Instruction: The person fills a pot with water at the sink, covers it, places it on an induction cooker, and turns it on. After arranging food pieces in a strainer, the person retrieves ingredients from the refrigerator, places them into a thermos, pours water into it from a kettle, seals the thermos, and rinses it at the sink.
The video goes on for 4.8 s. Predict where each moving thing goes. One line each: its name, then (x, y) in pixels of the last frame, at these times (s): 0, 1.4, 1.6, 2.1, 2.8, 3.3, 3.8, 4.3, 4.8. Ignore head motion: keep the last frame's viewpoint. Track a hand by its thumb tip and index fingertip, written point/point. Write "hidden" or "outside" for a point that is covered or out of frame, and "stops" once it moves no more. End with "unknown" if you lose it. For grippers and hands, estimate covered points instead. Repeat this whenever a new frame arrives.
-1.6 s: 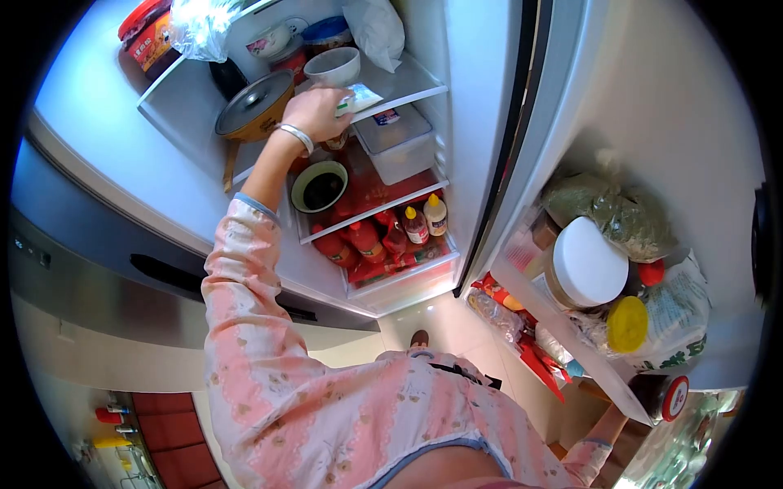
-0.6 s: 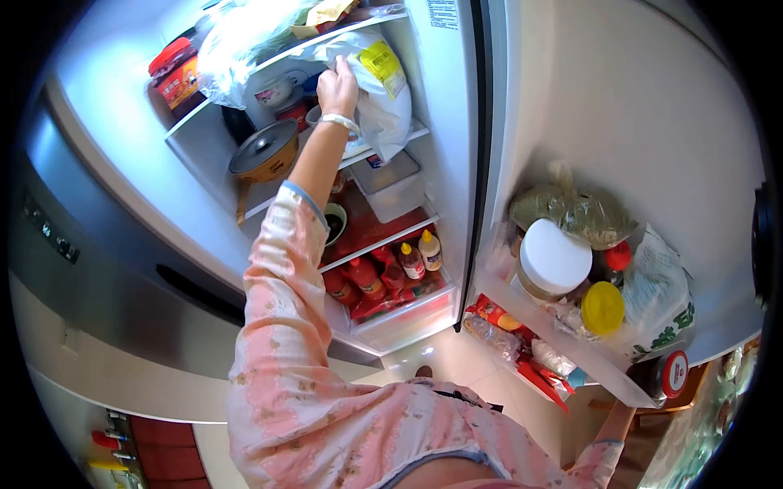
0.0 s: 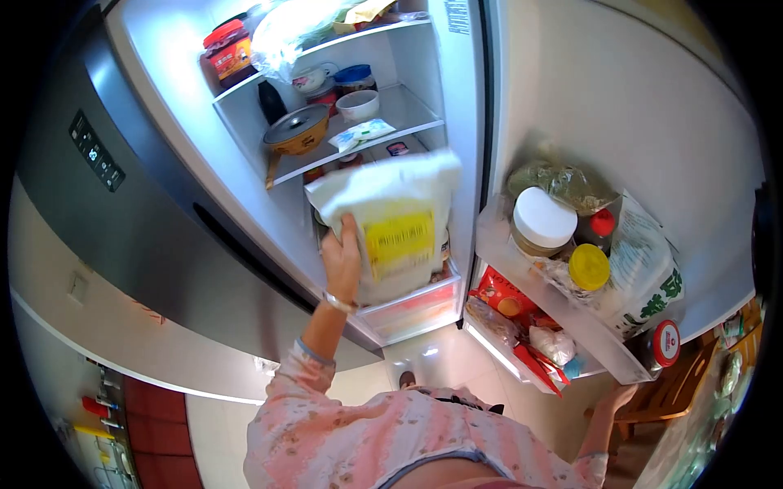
white resealable pouch with yellow label: (391, 226) (397, 359) (412, 348) (385, 348) (400, 348) (387, 353) (375, 356) (384, 354) (387, 364)
refrigerator door with storage bins: (585, 238) (582, 293) stops
left hand: (349, 216)/(358, 216) (360, 368)/(372, 349) (387, 367)/(383, 361) (391, 363)/(396, 373) (368, 345)/(366, 355) (370, 354)/(365, 362) (359, 352)/(354, 361) (364, 342)/(358, 351) (366, 349)/(357, 352)
right hand: (636, 380)/(630, 372) (402, 356)/(402, 360) (408, 350)/(408, 355) (396, 351)/(398, 356) (435, 354)/(436, 360) (397, 367)/(402, 364) (385, 360)/(386, 356) (400, 348)/(402, 342) (463, 359)/(459, 348)

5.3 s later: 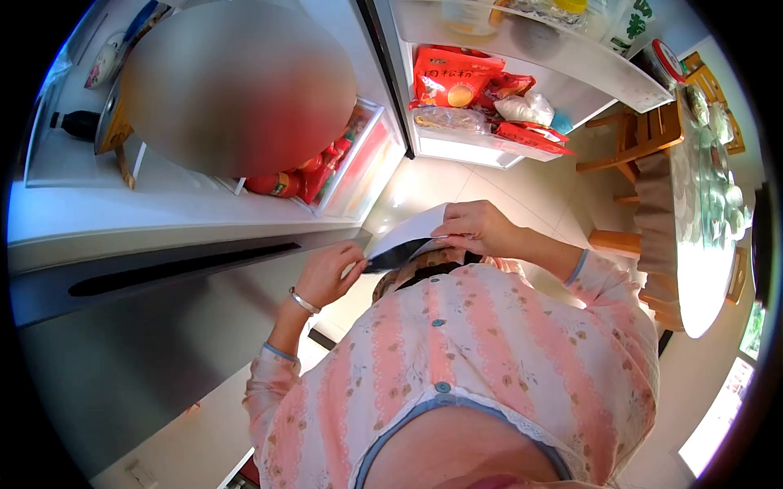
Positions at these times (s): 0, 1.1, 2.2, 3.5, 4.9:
white resealable pouch with yellow label: (406, 240) (419, 209) (437, 216) (439, 213) (395, 230)
left hand: (367, 273)/(360, 265) (410, 226)/(408, 219) (436, 232)/(435, 222) (414, 219)/(419, 214) (348, 257)/(325, 228)
right hand: (446, 240)/(442, 236) (453, 221)/(448, 216) (464, 230)/(462, 225) (470, 218)/(467, 213) (462, 221)/(455, 214)

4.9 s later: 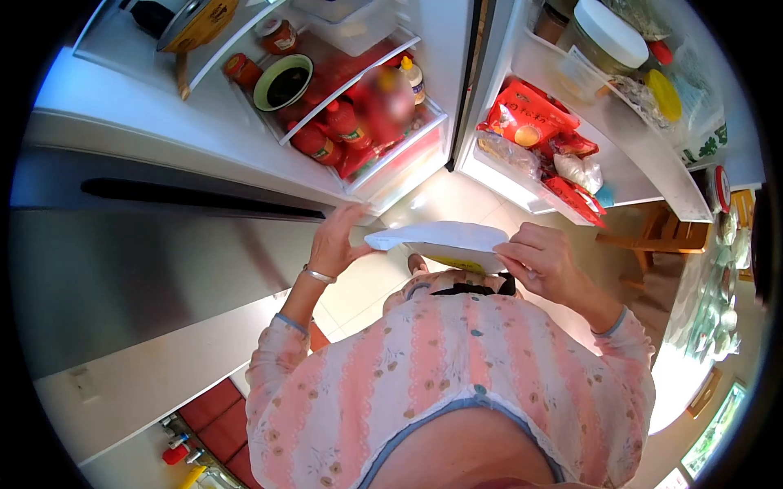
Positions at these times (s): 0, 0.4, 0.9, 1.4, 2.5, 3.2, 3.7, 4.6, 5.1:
white resealable pouch with yellow label: (443, 243) (438, 248) (456, 153) outside outside hidden outside outside outside
left hand: (377, 248)/(366, 213) (453, 258)/(448, 214) (402, 172)/(381, 135) (311, 13)/(272, 16) (362, 11)/outside unknown
right hand: (505, 259)/(503, 250) (509, 221)/(501, 208) (562, 165)/(571, 126) (551, 188)/(553, 165) (526, 159)/(522, 147) (537, 171)/(534, 161) (534, 160)/(531, 152) (540, 164)/(536, 155) (539, 169)/(534, 160)

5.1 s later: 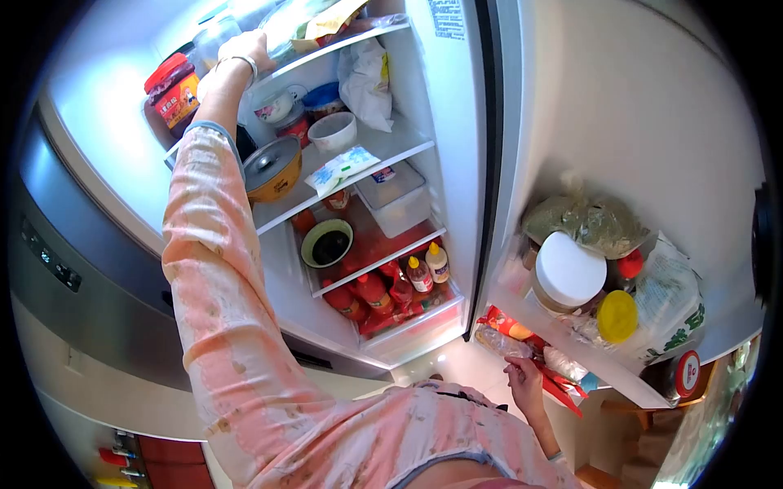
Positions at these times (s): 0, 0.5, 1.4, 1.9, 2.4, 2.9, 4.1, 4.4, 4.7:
clear plastic bag of green vegetables: (272, 31) (231, 80) (382, 297) (369, 194) (378, 193) (375, 182) hidden hidden hidden
refrigerator door with storage bins: (606, 275) (606, 275) (606, 275) (606, 275) (606, 275) (615, 292) (544, 448) outside outside
left hand: (270, 63)/(259, 43) (258, 60)/(245, 38) (394, 335)/(395, 333) (360, 169)/(370, 171) (355, 174)/(350, 167) (381, 201)/(372, 197) (353, 473)/(359, 470) (328, 486)/(333, 482) outside/(315, 488)
right hand: (510, 369)/(508, 362) (507, 370)/(503, 363) (503, 388)/(499, 382) (493, 365)/(492, 357) (533, 394)/(531, 389) (651, 380)/(653, 378) (558, 457)/(574, 445) (506, 474)/(515, 462) (426, 442)/(423, 425)

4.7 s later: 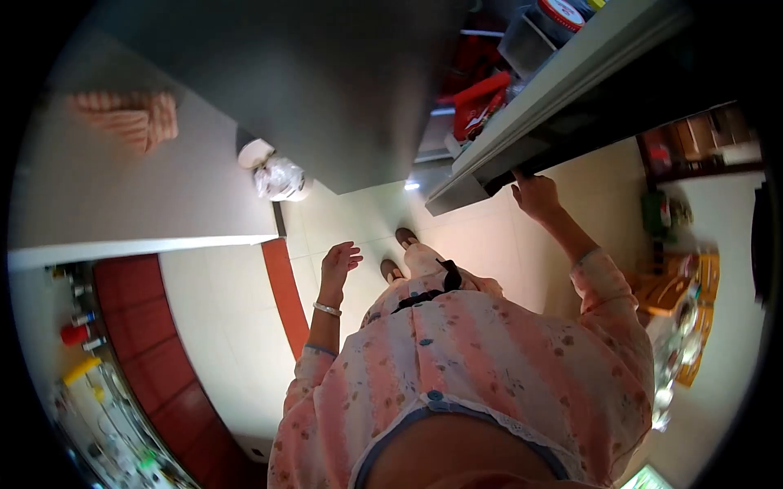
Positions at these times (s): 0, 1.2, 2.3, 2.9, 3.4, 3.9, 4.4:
translucent tea bag: hidden (250, 301) (135, 368) (107, 361) (95, 355) (82, 343) (83, 342)
refrigerator door with storage bins: (557, 92) (316, 76) hidden hidden hidden hidden hidden
left hand: (349, 247)/(353, 244) (242, 343)/(243, 339) (140, 377)/(142, 374) (106, 363)/(107, 359) (94, 359)/(96, 356) stops
right hand: (516, 188)/(517, 169) (235, 288)/(239, 298) (129, 365)/(134, 364) (105, 358)/(104, 356) (92, 352)/(94, 351) (81, 340)/(80, 340) (82, 340)/(81, 339)

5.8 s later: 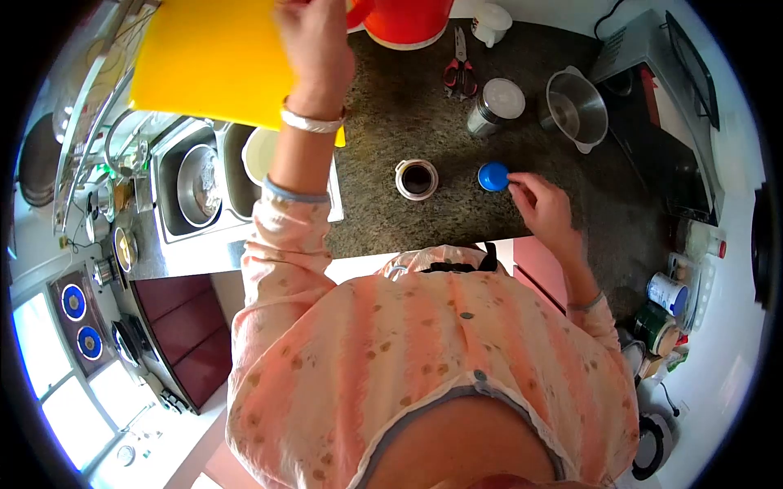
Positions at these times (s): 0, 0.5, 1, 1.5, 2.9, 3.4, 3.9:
large red vacuum flask: (401, 20) (231, 138) (331, 196) (329, 192) (287, 207) (272, 208) (263, 209)
white cup-shaped flask cover: hidden hidden (457, 121) (432, 163) (568, 162) stops
gray flask stopper: hidden hidden (367, 157) (398, 168) (556, 124) stops
left hand: outside (89, 248)/(120, 243) (285, 241)/(270, 243) (303, 224)/(285, 223) (357, 219)/(312, 222) (365, 220)/(317, 223) (371, 223)/(322, 224)
right hand: (514, 188)/(514, 177) (594, 13)/outside (423, 97)/(405, 96) (421, 176)/(410, 144) (561, 144)/(564, 118) stops

